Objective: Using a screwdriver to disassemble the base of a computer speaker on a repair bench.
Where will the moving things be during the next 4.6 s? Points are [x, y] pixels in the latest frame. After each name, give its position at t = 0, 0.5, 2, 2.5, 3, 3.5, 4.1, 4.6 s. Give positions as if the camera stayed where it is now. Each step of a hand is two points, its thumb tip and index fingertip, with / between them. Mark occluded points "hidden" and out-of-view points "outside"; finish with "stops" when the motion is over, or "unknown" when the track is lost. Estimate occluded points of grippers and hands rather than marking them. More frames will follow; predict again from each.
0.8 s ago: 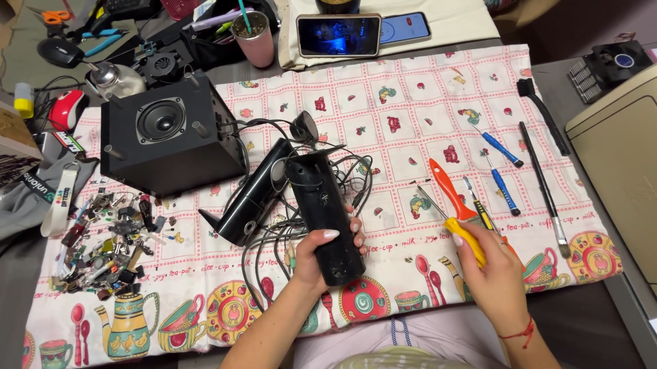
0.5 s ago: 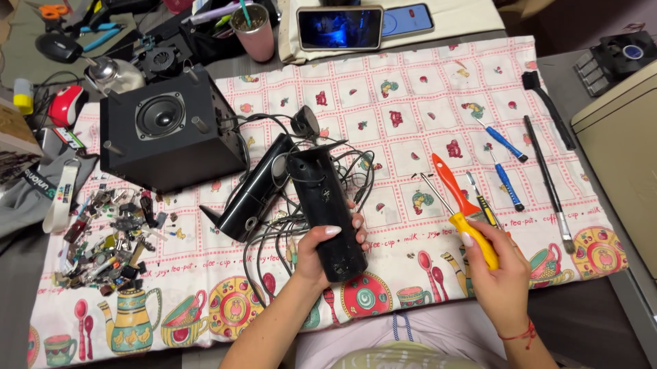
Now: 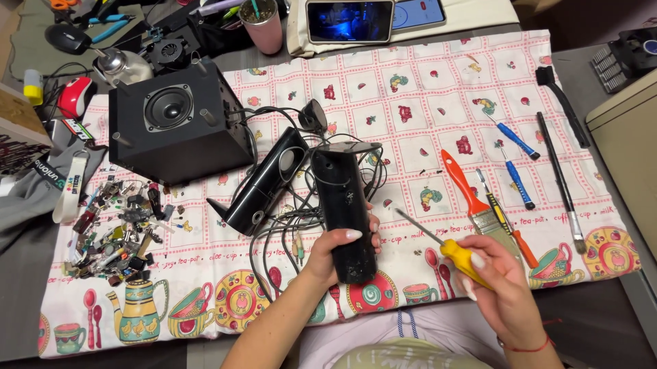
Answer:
black cylindrical speaker with oval base: [344, 212] [351, 218] [347, 254] [346, 260] [352, 255] stops
yellow-handled screwdriver: [452, 251] [411, 273] [402, 291] [413, 276] [436, 254] [445, 247] [439, 242] [437, 232]
left hand: [356, 234]/[370, 208] [366, 244]/[382, 212] [340, 243]/[367, 214] [340, 251]/[368, 236] [362, 256]/[374, 240] [361, 261]/[366, 209] [356, 260]/[354, 183] [359, 256]/[354, 188]
right hand: [472, 261]/[458, 241] [372, 303]/[409, 271] [374, 314]/[397, 269] [406, 291]/[409, 264] [436, 270]/[433, 244] [428, 231]/[424, 253] [436, 231]/[423, 269] [423, 232]/[459, 252]

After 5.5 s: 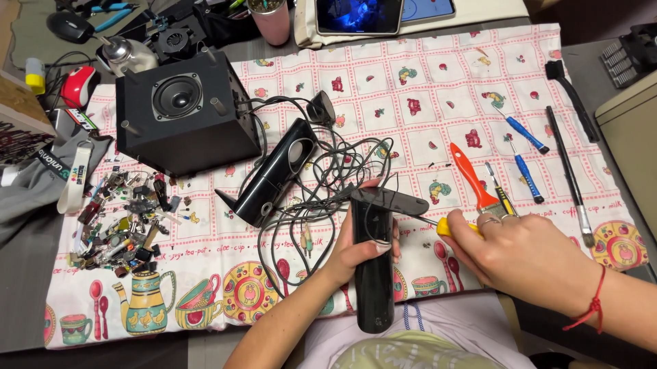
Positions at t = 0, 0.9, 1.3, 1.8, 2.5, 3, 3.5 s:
yellow-handled screwdriver: [452, 229] [461, 251] [446, 234] [448, 226] [448, 233] [452, 248] [449, 235]
left hand: [383, 245]/[378, 182] [379, 259]/[370, 181] [379, 251]/[373, 179] [372, 247]/[366, 176] [374, 242]/[375, 183] [368, 256]/[366, 179] [378, 250]/[375, 182]
right hand: [465, 243]/[461, 222] [449, 239]/[438, 274] [443, 246]/[448, 228] [443, 236]/[432, 232] [471, 237]/[435, 212] [445, 232]/[429, 268] [460, 246]/[443, 216]

